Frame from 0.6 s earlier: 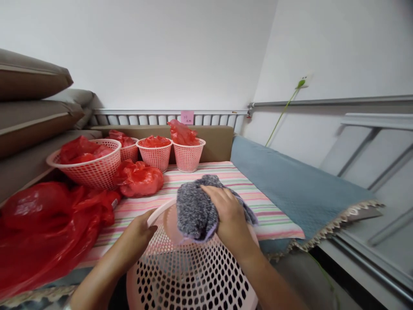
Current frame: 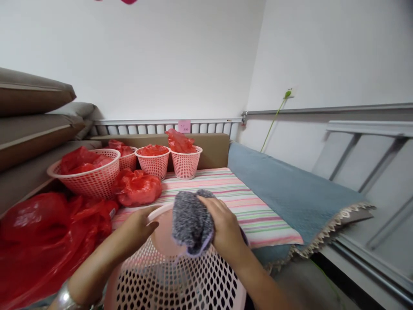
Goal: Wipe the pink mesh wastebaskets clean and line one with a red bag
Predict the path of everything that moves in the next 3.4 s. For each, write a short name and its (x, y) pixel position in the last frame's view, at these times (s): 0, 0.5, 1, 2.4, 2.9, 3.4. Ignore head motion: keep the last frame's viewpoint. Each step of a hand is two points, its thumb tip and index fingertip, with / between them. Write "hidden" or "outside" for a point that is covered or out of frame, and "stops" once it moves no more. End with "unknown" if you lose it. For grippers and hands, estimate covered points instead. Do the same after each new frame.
empty pink mesh wastebasket: (176, 263) (175, 262) (174, 262) (178, 220) (173, 214) (178, 235)
gray cleaning cloth: (196, 221) (188, 213) (201, 220) hidden (181, 280) (217, 212)
right hand: (206, 214)/(196, 197) (197, 209)/(187, 195) (213, 213)/(205, 197) unknown

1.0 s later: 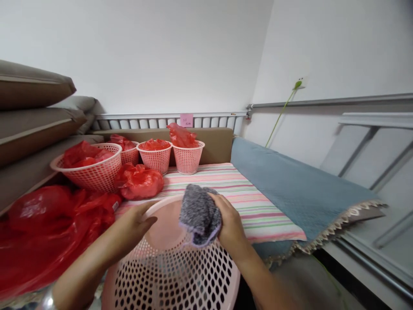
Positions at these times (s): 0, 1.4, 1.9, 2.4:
empty pink mesh wastebasket: (172, 257) (179, 215) (172, 209) (177, 230)
gray cleaning cloth: (201, 215) hidden (180, 274) (217, 208)
left hand: (160, 216)/(167, 199) (151, 207)/(141, 197) (180, 218)/(178, 203) (177, 240)/(173, 218)

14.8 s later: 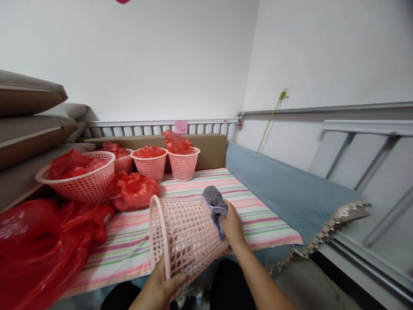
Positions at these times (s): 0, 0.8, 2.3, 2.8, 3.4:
empty pink mesh wastebasket: (188, 237) (188, 244) (188, 248) (196, 253) (187, 228)
gray cleaning cloth: (216, 207) (180, 225) (214, 203) (178, 225) (203, 191)
left hand: (189, 266)/(183, 234) (183, 264)/(178, 232) (182, 272)/(174, 241) (182, 263)/(174, 232) (187, 253)/(178, 229)
right hand: (224, 214)/(221, 200) (183, 241)/(172, 216) (224, 213)/(219, 199) (181, 244)/(170, 217) (212, 195)/(208, 188)

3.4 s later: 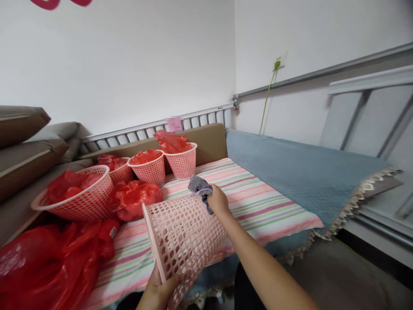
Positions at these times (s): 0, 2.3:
empty pink mesh wastebasket: (185, 238) (196, 203)
gray cleaning cloth: (201, 190) (211, 182)
left hand: (184, 269)/(176, 240) (201, 212)/(196, 204)
right hand: (212, 194)/(207, 186) (220, 190)/(214, 178)

